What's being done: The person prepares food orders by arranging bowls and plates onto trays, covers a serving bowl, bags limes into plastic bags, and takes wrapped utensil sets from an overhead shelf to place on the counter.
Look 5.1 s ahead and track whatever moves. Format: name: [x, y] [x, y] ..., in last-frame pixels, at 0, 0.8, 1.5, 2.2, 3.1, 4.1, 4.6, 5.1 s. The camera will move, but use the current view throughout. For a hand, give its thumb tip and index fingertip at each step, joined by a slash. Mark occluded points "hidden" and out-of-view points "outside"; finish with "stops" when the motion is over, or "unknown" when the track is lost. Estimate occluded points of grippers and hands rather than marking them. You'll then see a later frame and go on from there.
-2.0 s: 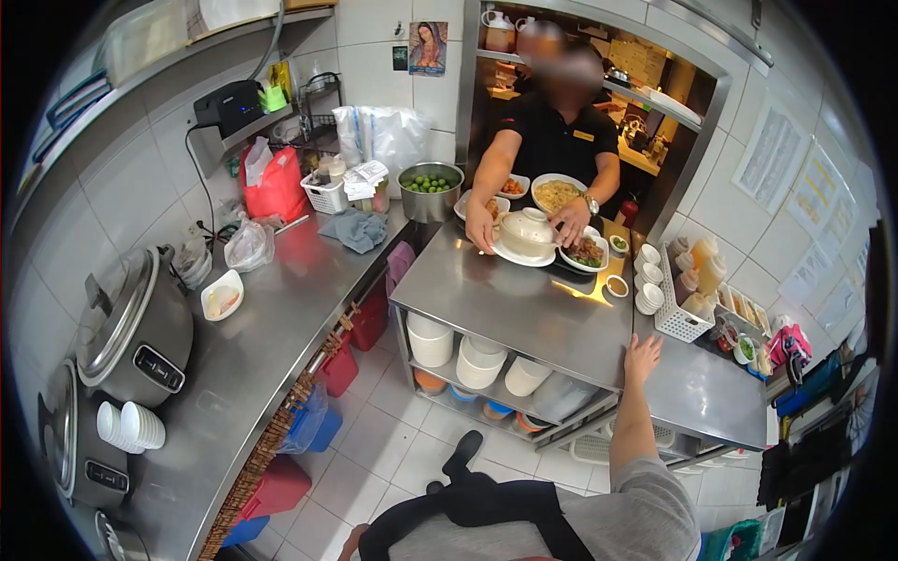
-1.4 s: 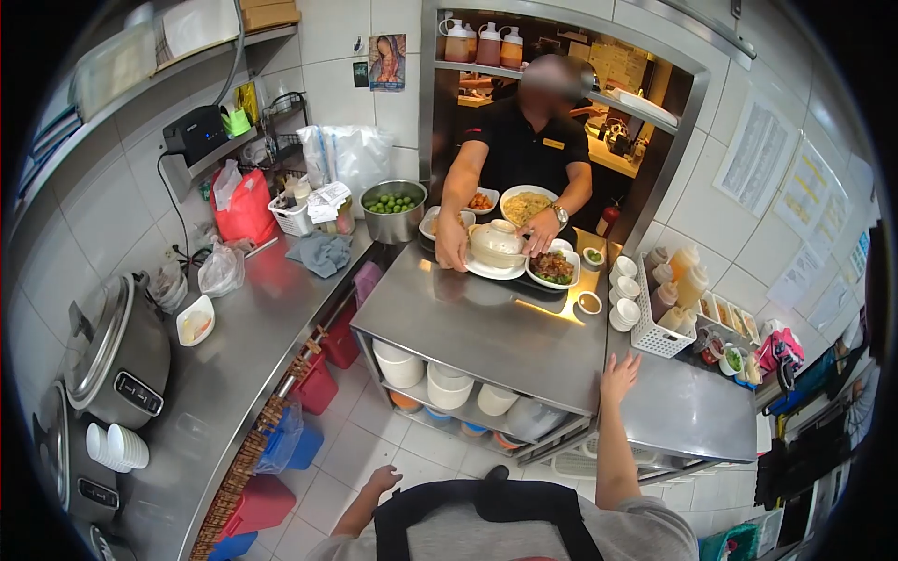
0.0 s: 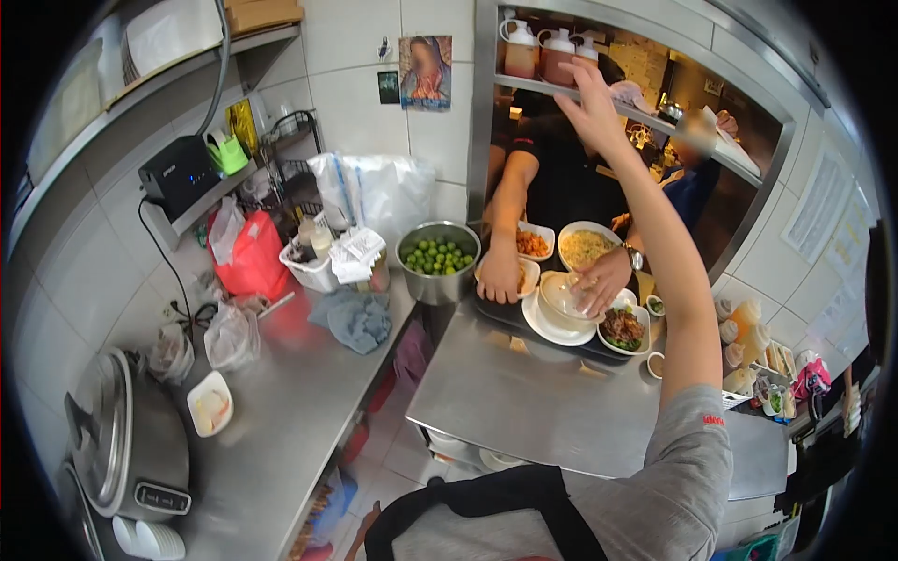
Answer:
white paper order ticket: hidden outside [355, 426] [246, 515] [233, 511] [214, 507] [210, 501] [228, 481]
wooden clothespin: hidden hidden hidden hidden [341, 465] [218, 499] [215, 493] [236, 470]
left hand: [390, 509]/[384, 510] [395, 470]/[393, 469] [351, 442]/[319, 423] [247, 534]/[228, 511] [239, 533]/[215, 503] [223, 529]/[199, 497] [219, 522]/[193, 490] [231, 492]/[214, 473]
right hand: [559, 88]/[564, 59] outside [397, 423]/[385, 426] [374, 407]/[369, 396] [344, 472]/[342, 467] [269, 476]/[264, 469] [270, 476]/[265, 470] [270, 418]/[266, 413]

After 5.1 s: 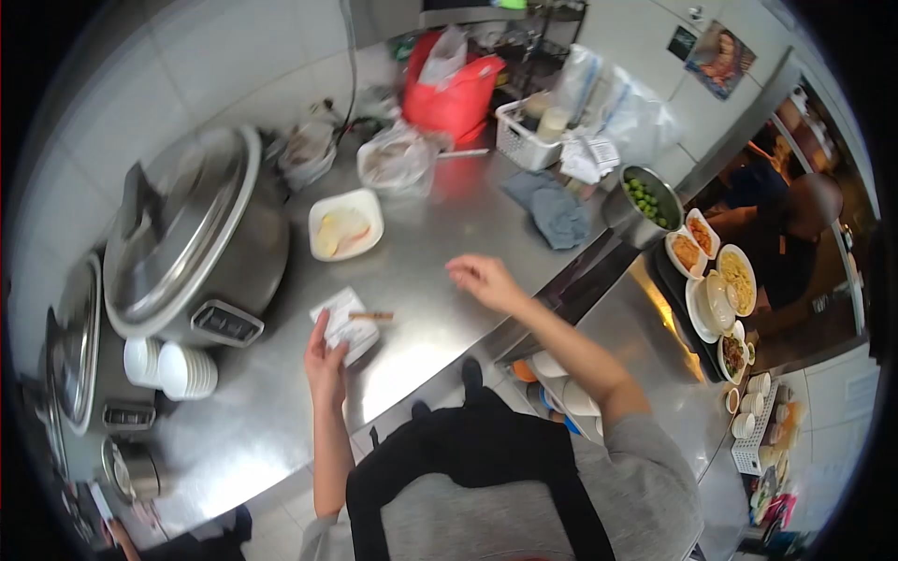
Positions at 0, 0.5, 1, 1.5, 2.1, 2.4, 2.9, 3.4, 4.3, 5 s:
white paper order ticket: [345, 325] [334, 341] stops
wooden clothespin: [370, 317] [352, 329] stops
clear plastic bag: hidden hidden hidden hidden hidden hidden [471, 148] [461, 220] [545, 252] [555, 236]
left hand: [349, 342]/[329, 310] [334, 356]/[300, 341] [344, 341]/[312, 327] [332, 368]/[305, 352] [329, 383]/[304, 370] [328, 371]/[306, 357] [462, 207]/[437, 176] [440, 261]/[455, 232] [532, 235]/[530, 218] [534, 235]/[542, 222]
right hand: [458, 272]/[450, 264] [592, 48]/[591, 45] [590, 48]/[588, 45] [587, 35]/[587, 29] [606, 6]/[607, 7] outside [504, 230]/[504, 226] [478, 195]/[485, 212] [565, 271]/[559, 254] [646, 199]/[641, 185]

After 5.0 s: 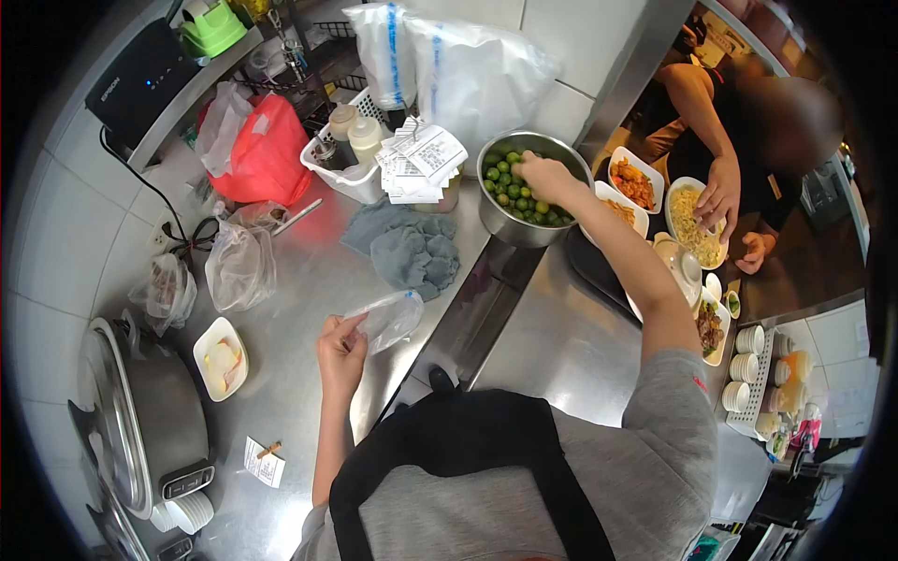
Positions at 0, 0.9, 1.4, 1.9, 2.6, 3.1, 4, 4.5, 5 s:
clear plastic bag: [389, 320] [378, 333] [370, 339] [346, 341] [300, 378] [270, 411] [273, 403] [264, 407] [263, 415]
handful of small green limes: hidden hidden hidden [512, 170] [419, 226] [281, 431] [303, 460] stops
left hand: [361, 333]/[365, 312] [357, 348]/[357, 327] [351, 355]/[350, 335] [330, 361]/[326, 342] [296, 399]/[277, 382] [280, 430]/[256, 411] [288, 438]/[296, 435] [282, 442]/[297, 450] [289, 444]/[305, 447]
right hand: [530, 179]/[517, 163] [526, 194]/[511, 171] [525, 198]/[524, 173] [493, 154]/[494, 156] [393, 191]/[386, 208] [275, 395]/[274, 393] [228, 347]/[218, 348] [222, 325]/[221, 321] [256, 414]/[241, 394]

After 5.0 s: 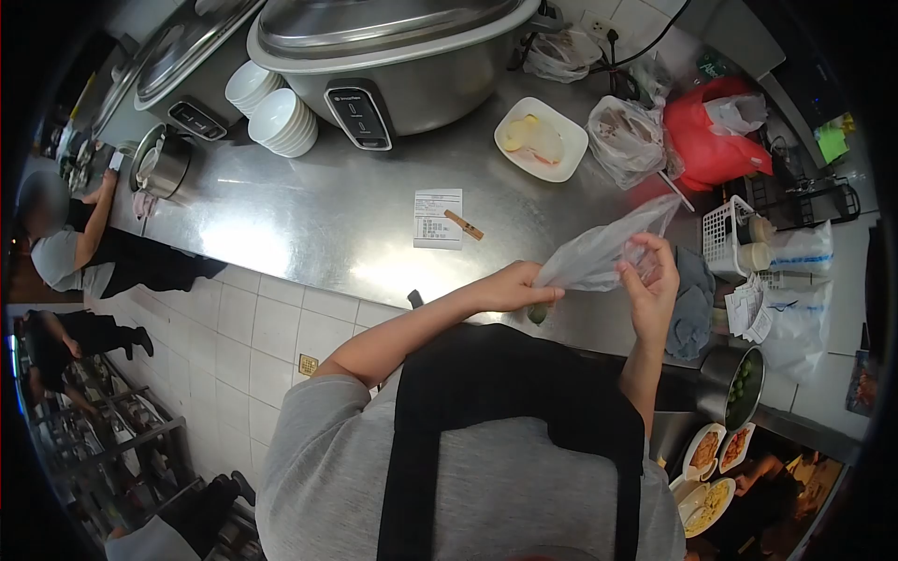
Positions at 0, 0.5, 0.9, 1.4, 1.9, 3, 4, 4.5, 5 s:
clear plastic bag: [596, 255] [625, 256] [576, 261] [588, 247] [617, 307] [583, 257] stops
handful of small green limes: [537, 311] [536, 323] [567, 287] [599, 246] [599, 303] [574, 252] stops
left hand: [562, 288]/[549, 300] [587, 284]/[569, 303] [577, 255]/[576, 243] [608, 254]/[602, 246] [643, 301]/[643, 293] [646, 263]/[668, 250] [755, 343]/[764, 339] [738, 311]/[760, 296] [682, 281]/[694, 266]
right hand: [617, 260]/[630, 236] [591, 281]/[585, 267] [616, 288]/[628, 281] [630, 259]/[622, 265] [652, 308]/[660, 295] [754, 297]/[760, 290] [837, 249]/[839, 251] unknown

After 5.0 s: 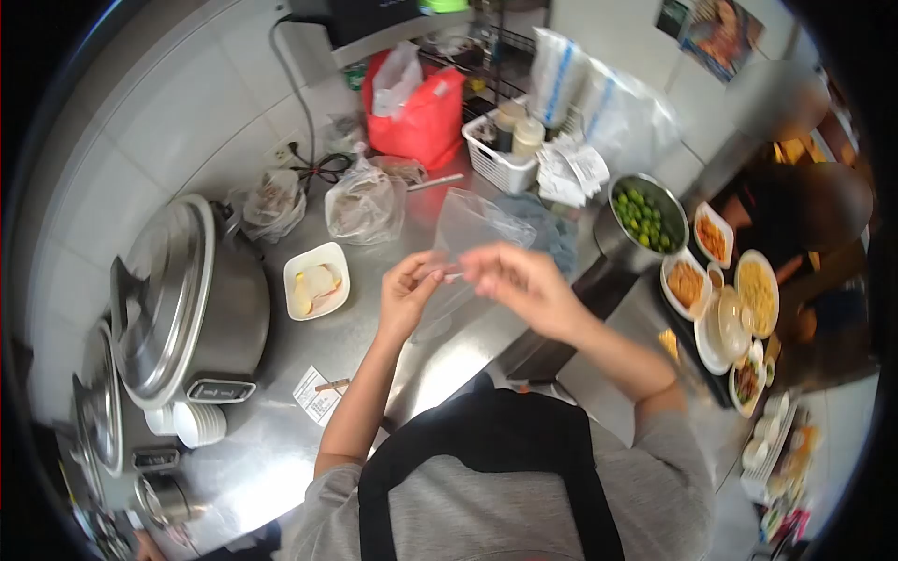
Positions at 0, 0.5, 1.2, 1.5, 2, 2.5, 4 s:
clear plastic bag: [470, 245] [503, 273] [595, 281] [606, 287] [538, 262] [529, 247] [460, 252]
left hand: [443, 271]/[441, 248] [468, 295]/[473, 280] [554, 257]/[552, 233] [611, 274]/[598, 226] [508, 281]/[522, 265] [501, 262]/[516, 247] [431, 281]/[435, 253]
right hand: [480, 292]/[462, 265] outside/[280, 499] [620, 288]/[630, 292] [612, 277]/[622, 275] [643, 187]/[643, 182] [651, 181]/[650, 177] [651, 216]/[651, 215]

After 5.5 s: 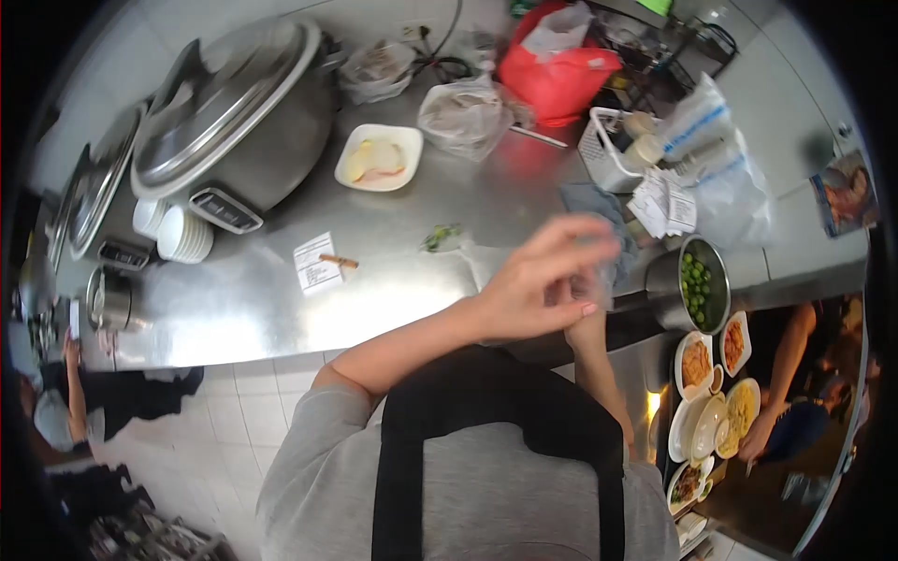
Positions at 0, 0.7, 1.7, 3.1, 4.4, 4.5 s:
clear plastic bag: [448, 240] [448, 240] [448, 240] [448, 240] [241, 276] [242, 275]
handful of small green limes: [442, 237] [442, 237] [442, 237] [442, 237] [240, 275] [242, 274]
clear plastic bag: [540, 288] [525, 240] [457, 255] [481, 324] [250, 280] [252, 280]
handful of small green limes: hidden [466, 309] [466, 242] [468, 348] [244, 281] [246, 282]
left hand: [583, 304]/[610, 239] [473, 287]/[470, 304] [457, 246]/[451, 240] [475, 333]/[483, 334] [250, 291]/[235, 272] [251, 291]/[235, 273]
right hand: [546, 280]/[552, 247] [585, 268]/[596, 242] [451, 264]/[453, 265] [500, 289]/[497, 281] [544, 245]/[551, 218] [577, 246]/[586, 220]

